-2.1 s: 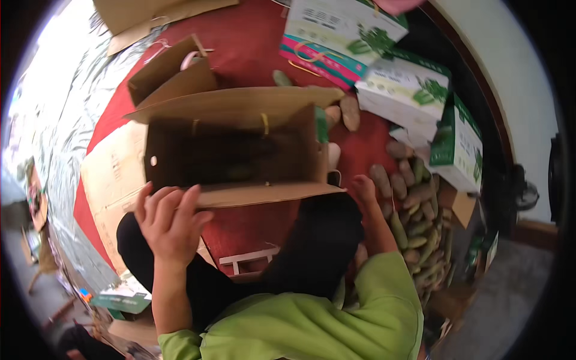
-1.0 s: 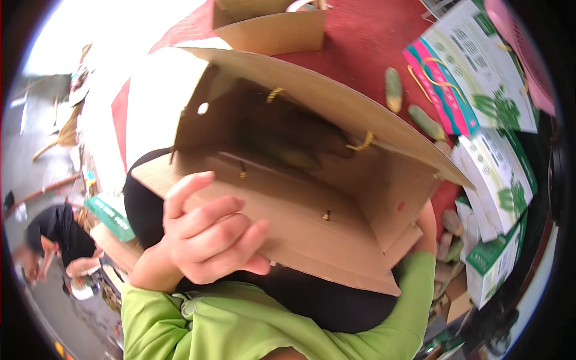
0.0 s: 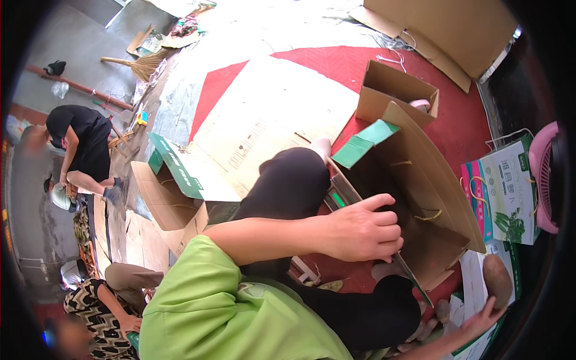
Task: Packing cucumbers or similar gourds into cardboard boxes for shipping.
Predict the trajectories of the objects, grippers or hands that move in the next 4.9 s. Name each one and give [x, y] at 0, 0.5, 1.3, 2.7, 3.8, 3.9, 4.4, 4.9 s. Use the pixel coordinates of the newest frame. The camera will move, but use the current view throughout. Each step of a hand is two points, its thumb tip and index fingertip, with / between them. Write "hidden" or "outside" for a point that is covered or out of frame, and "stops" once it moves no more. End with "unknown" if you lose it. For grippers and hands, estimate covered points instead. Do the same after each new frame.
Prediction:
green and white cardboard gift box: [405, 198] [400, 195] [407, 200] [423, 223] [423, 229] [425, 228] [420, 221] [411, 209]
stubby brown radish: [497, 277] [417, 224] hidden hidden [402, 232] stops
green radish with a long root: hidden hidden hidden [379, 356] [383, 346] [382, 346] [412, 349] [478, 294]
left hand: [388, 258]/[397, 242] [386, 256]/[399, 244] [389, 249]/[402, 241] [354, 202]/[346, 205] [382, 231]/[363, 214] [382, 233]/[365, 217] [379, 235]/[366, 222] [376, 234]/[365, 223]
right hand: [495, 299]/[506, 296] [418, 244]/[428, 210] [481, 278]/[487, 269] [338, 292]/[339, 289] [372, 350]/[386, 350] [372, 351]/[383, 352] [392, 344]/[405, 350] [465, 318]/[500, 294]

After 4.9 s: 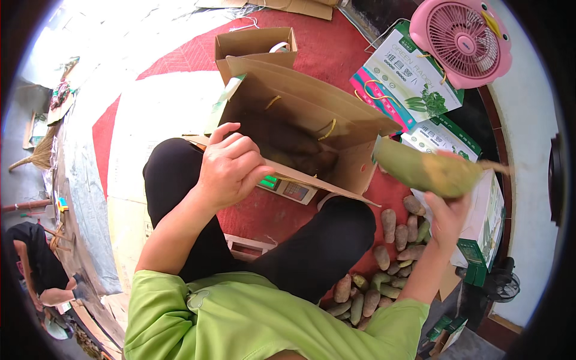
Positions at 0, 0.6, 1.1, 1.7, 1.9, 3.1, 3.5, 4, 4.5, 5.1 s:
green and white cardboard gift box: [292, 130] [295, 132] [321, 137] [321, 138] [318, 135] [311, 136] [309, 132] [313, 136] [317, 144] [319, 140]
green radish with a long root: [427, 169] [270, 139] stops
tapered brown radish: hidden hidden hidden [380, 253] [380, 253] [365, 230] [424, 184] [328, 144] [330, 160] [330, 160]
left hand: [273, 170]/[257, 166] [273, 170]/[260, 166] [251, 148]/[249, 150] [250, 143]/[247, 144] [246, 142]/[242, 144] [272, 171]/[258, 165] [275, 168]/[264, 164] [269, 160]/[264, 158] [257, 153]/[255, 148] [267, 159]/[256, 155]
right hand: [425, 194]/[449, 154] [364, 141]/[361, 119] [336, 231]/[339, 228] [315, 253]/[318, 249] [320, 254]/[322, 251] [355, 239]/[359, 241] [412, 213]/[436, 183] [344, 158]/[352, 120] [366, 234]/[374, 229] [354, 276]/[364, 278]

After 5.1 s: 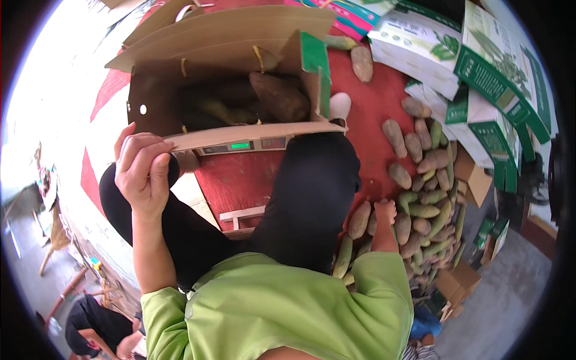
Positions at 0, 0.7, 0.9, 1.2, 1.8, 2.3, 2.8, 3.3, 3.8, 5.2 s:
green and white cardboard gift box: [225, 85] [213, 86] [209, 87] [205, 88] [198, 99] [204, 111] [224, 96] [233, 82] [229, 80] [226, 99]
oblong brown radish: [359, 220] [373, 202] [393, 163] [412, 90] [240, 78] stops
left hand: [171, 145]/[164, 145] [186, 149]/[172, 148] [184, 148]/[173, 147] [182, 147]/[174, 146] [182, 136]/[173, 136] [174, 136]/[166, 129] [139, 141]/[145, 132] [133, 135]/[140, 122] [131, 136]/[137, 122] [157, 140]/[160, 132]
right hand: [377, 203]/[389, 202] [383, 198]/[397, 195] [399, 170]/[413, 162] [440, 120]/[465, 95] [385, 99]/[387, 81] [343, 186]/[342, 182] [320, 202]/[319, 200] [325, 213]/[325, 210] [329, 204]/[332, 202] [380, 247]/[384, 240]

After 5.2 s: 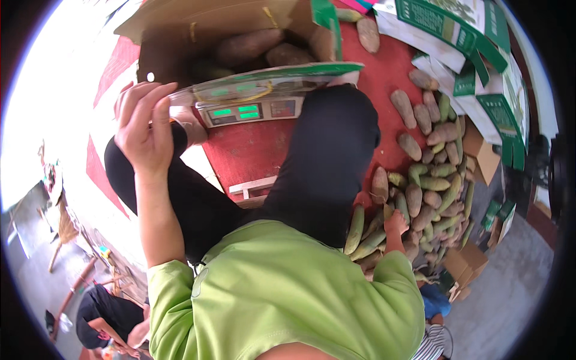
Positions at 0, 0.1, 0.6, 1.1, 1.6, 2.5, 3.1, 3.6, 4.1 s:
green and white cardboard gift box: [239, 52] [209, 50] [177, 40] [170, 39] [148, 72] [166, 60] [225, 38] [111, 78] [57, 288]
yellowish green radish: [389, 212] [391, 199] [457, 68] [221, 43] hidden hidden hidden hidden hidden
left hand: [167, 94]/[170, 86] [172, 95]/[170, 87] [185, 104]/[177, 98] [189, 106]/[181, 97] [166, 96]/[156, 89] [191, 105]/[184, 80] [200, 80]/[199, 83] [86, 129]/[90, 128] [78, 260]/[76, 261]
right hand: [391, 219]/[395, 213] [390, 209]/[398, 200] [461, 83]/[488, 53] [217, 42]/[218, 37] outside outside outside unknown

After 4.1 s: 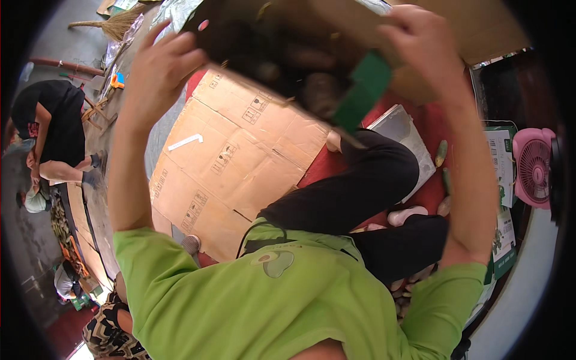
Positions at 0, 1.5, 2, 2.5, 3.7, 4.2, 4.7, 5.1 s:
green and white cardboard gift box: [292, 58] hidden hidden hidden [302, 210] stops
green and white cardboard gift box: [504, 238] [504, 238] [493, 242] [490, 240] [468, 250] [485, 169] [449, 159] [442, 171]
left hand: [198, 64]/[197, 61] [494, 314]/[486, 313] [507, 309]/[498, 312] [514, 286]/[504, 290] [442, 182]/[436, 183] [451, 163]/[450, 161] [442, 172]/[460, 167] [443, 167]/[449, 169]
right hand: [388, 26]/[389, 21] [482, 222]/[482, 218] [495, 284]/[496, 289] [495, 275]/[492, 278] [501, 272]/[498, 278] [505, 229]/[503, 237] [459, 231]/[459, 227] [459, 236]/[459, 229]

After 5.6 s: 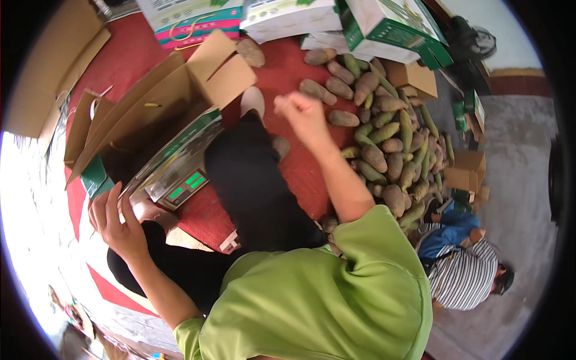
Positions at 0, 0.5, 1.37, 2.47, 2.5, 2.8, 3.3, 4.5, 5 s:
green and white cardboard gift box: [153, 126] [159, 128] [159, 128] [154, 138] [153, 139] [159, 141] [166, 146] [163, 143] [163, 142]
thick brown radish: [393, 200] [393, 200] [362, 156] [118, 159] [107, 177] [81, 216] hidden hidden hidden
greyish brown radish: [280, 148] [280, 148] hidden hidden hidden hidden hidden hidden [305, 127]
left hand: [122, 196]/[118, 186] [297, 327]/[309, 327] [123, 206]/[109, 186] [136, 206]/[133, 194] [136, 205]/[133, 193] [143, 206]/[137, 199] [132, 208]/[129, 197] stops
right hand: [277, 103]/[280, 113] [331, 165]/[332, 165] [370, 159]/[374, 143] [175, 141]/[128, 116] [167, 149]/[123, 134] [162, 162]/[137, 155] [128, 184]/[119, 166] [269, 157]/[263, 143] [298, 144]/[301, 126]

